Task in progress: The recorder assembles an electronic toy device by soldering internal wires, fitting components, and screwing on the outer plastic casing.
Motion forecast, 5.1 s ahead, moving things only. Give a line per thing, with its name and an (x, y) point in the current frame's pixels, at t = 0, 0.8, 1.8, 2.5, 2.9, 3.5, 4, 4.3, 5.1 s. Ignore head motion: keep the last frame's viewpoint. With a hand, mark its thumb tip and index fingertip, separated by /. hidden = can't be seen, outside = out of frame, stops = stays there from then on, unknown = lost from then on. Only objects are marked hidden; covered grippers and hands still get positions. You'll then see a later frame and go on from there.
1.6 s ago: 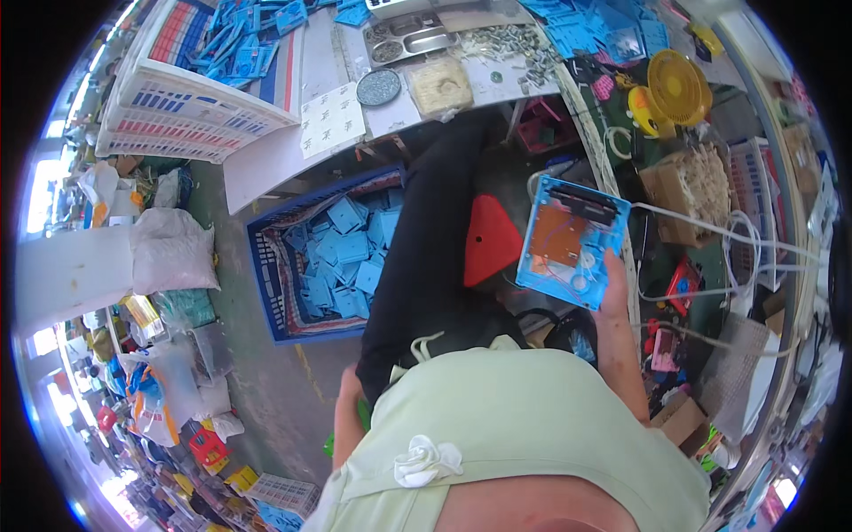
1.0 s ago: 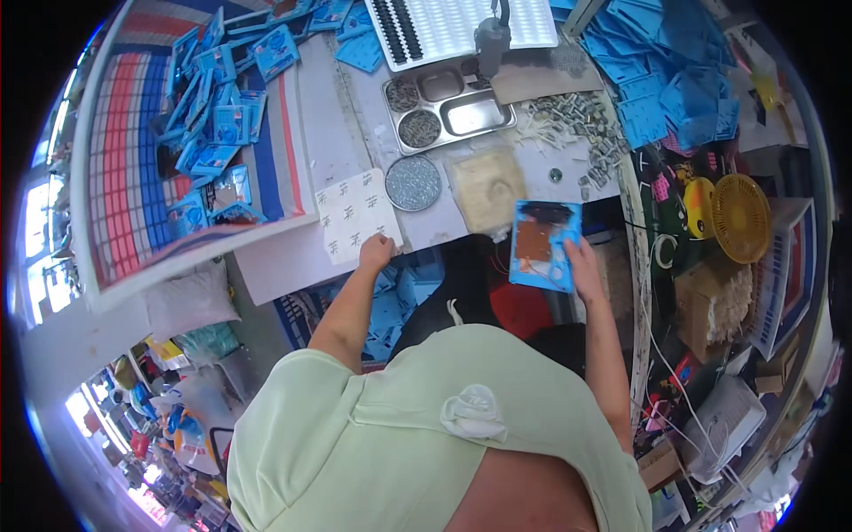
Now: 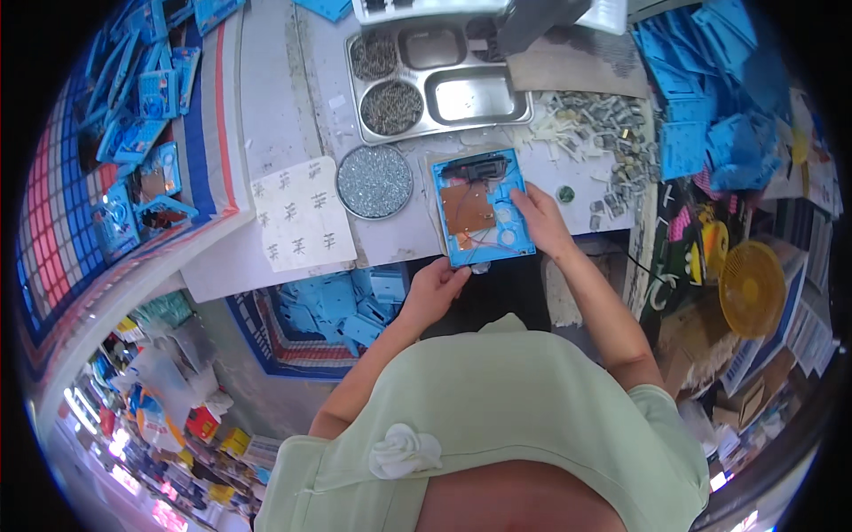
left hand: (464, 269)/(460, 270) (402, 285)/(412, 284) (396, 235)/(408, 239) (460, 256)/(455, 251) (453, 253)/(451, 253) (461, 265)/(459, 260) (455, 254)/(455, 250) (453, 254)/(456, 245) (458, 263)/(461, 253)
right hand: (512, 191)/(505, 192) (546, 245)/(543, 254) (521, 209)/(520, 210) (510, 227)/(508, 222) (476, 247)/(464, 238) (461, 251)/(461, 242) (505, 243)/(500, 232) (473, 248)/(464, 237) outside

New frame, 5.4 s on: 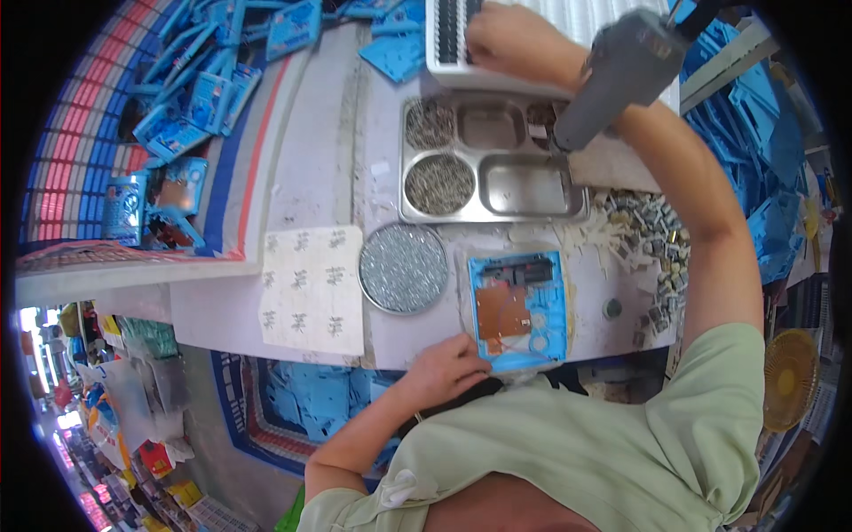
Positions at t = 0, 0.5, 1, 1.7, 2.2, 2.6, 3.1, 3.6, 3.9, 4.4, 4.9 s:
white plastic lever piece: hidden hidden hidden hidden hidden (651, 275) (649, 309) (626, 314) (628, 321) (617, 325) (613, 324)
left hand: (481, 377)/(486, 368) (471, 376)/(476, 364) (520, 342)/(531, 333) (482, 371)/(484, 360) (475, 371)/(480, 359) (481, 314)/(482, 302) (468, 129)/(462, 121) (484, 118)/(482, 112) (513, 145)/(515, 127) (518, 184)/(518, 176) (545, 188)/(548, 180)
right hand: (485, 53)/(490, 48) (466, 41)/(469, 33) (674, 136)/(676, 123) (551, 341)/(547, 335) (559, 343)/(556, 331) (652, 283)/(655, 267) (641, 318)/(651, 302) (623, 324)/(633, 308) (621, 331)/(629, 314) (611, 334)/(620, 315) (614, 336)/(623, 318)

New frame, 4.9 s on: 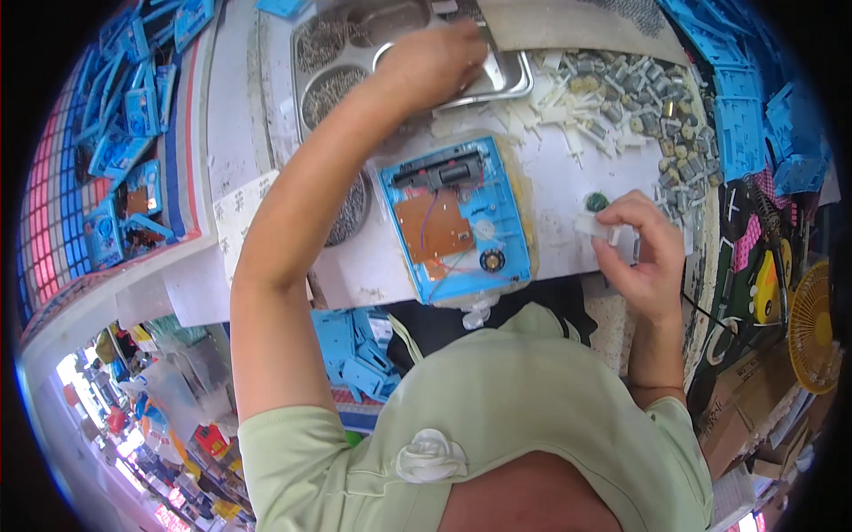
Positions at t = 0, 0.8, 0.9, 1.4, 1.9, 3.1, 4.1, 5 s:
white plastic lever piece: (594, 227) (524, 314) (563, 280) (516, 230) (497, 228) stops
small silver motor: hidden hidden hidden hidden hidden (638, 149) (618, 186) (659, 232)
left hand: (473, 66)/(477, 56) (488, 299)/(495, 291) (493, 256)/(496, 245) (453, 223)/(448, 221) (458, 222)/(449, 222) (465, 241)/(455, 229) (609, 189)/(599, 179) (629, 27)/(625, 19)
right hand: (598, 244)/(604, 219) (546, 310)/(536, 290) (571, 292)/(560, 266) (550, 236)/(542, 220) (529, 232)/(515, 216) (636, 156)/(637, 142) (610, 201)/(622, 175) (655, 261)/(659, 206)

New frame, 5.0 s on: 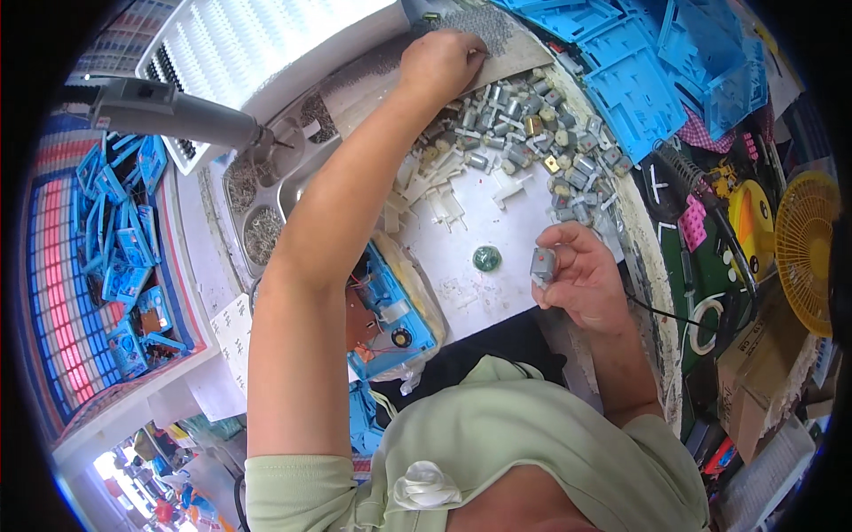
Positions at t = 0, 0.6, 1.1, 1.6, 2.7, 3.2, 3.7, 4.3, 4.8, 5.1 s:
small silver motor: (542, 263) (512, 241) (526, 252) (513, 239) (425, 333) (417, 356) (409, 358) (433, 324) (439, 259) (403, 279)
left hand: (479, 54)/(475, 47) (462, 56)/(461, 52) (480, 50)/(472, 46) (461, 56)/(452, 56) (428, 355)/(408, 333) (409, 359)/(395, 356) (407, 359)/(393, 356) (364, 300)/(344, 287) (385, 274)/(374, 265) (370, 319)/(367, 316)
right hand: (543, 295)/(537, 236) (520, 264)/(509, 229) (531, 278)/(522, 240) (521, 261)/(507, 229) (435, 350)/(416, 313) (430, 361)/(405, 348) (426, 359)/(401, 357) (445, 327)/(424, 315) (448, 270)/(435, 243) (417, 283)/(400, 261)

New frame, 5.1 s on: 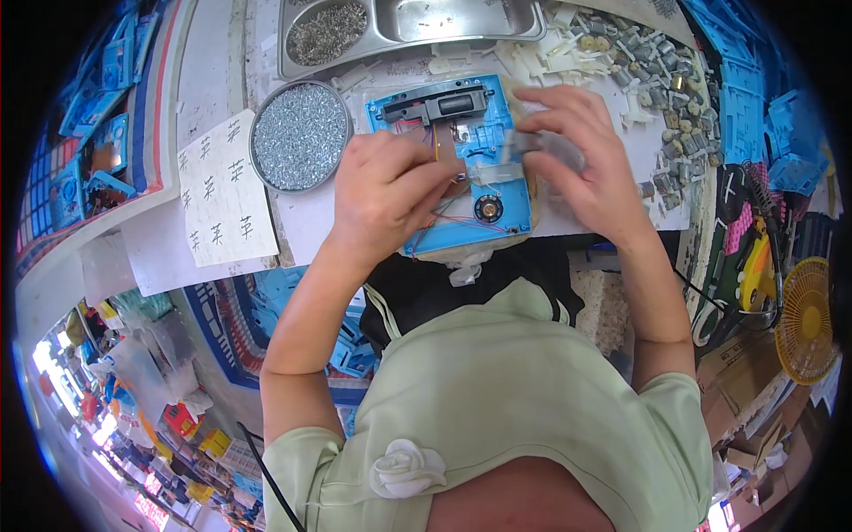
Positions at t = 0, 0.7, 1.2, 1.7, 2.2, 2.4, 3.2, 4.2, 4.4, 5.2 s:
small silver motor: (524, 141) (493, 135) hidden hidden hidden hidden (498, 137) stops
black soldering iron: hidden hidden hidden hidden hidden hidden hidden (698, 217) (622, 202) (586, 207)
left hand: (442, 177)/(453, 168) (441, 186)/(447, 167) (436, 176)/(424, 165) (399, 168)/(388, 168) (445, 123)/(433, 112) (450, 143)/(441, 124) (476, 136)/(479, 127) stops
right hand: (534, 154)/(530, 120) (500, 145)/(489, 123) (465, 147)/(456, 133) (465, 131)/(461, 121) (459, 129)/(449, 113) (469, 133)/(460, 118) (713, 224)/(725, 216) (718, 257)/(715, 218) (628, 207)/(639, 185) (577, 208)/(593, 187)

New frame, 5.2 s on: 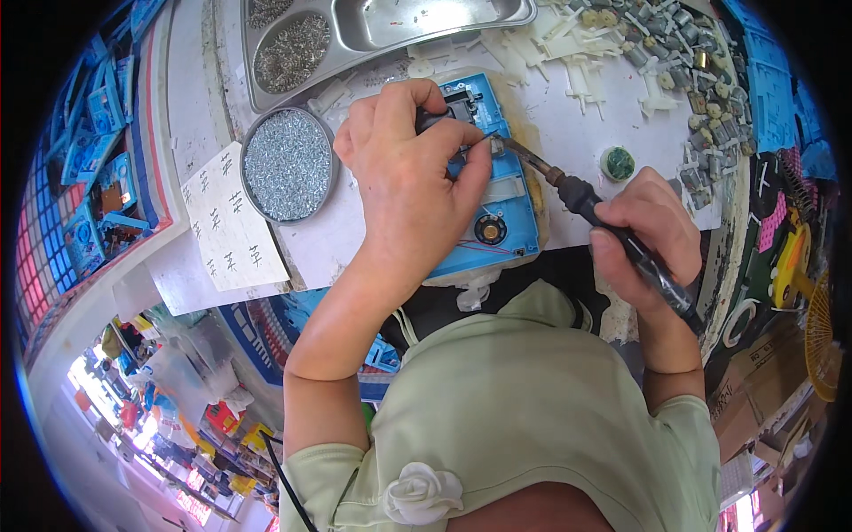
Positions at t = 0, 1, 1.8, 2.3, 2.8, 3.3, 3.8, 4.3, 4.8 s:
black soldering iron: (602, 219) (631, 224) (615, 229) (600, 228) (606, 228) (621, 224) (628, 225) stops
right hand: (588, 227)/(606, 205) (615, 237)/(638, 217) (598, 235)/(617, 216) (581, 232)/(596, 216) (587, 230)/(606, 214) (602, 229)/(622, 213) (611, 230)/(632, 214) stops

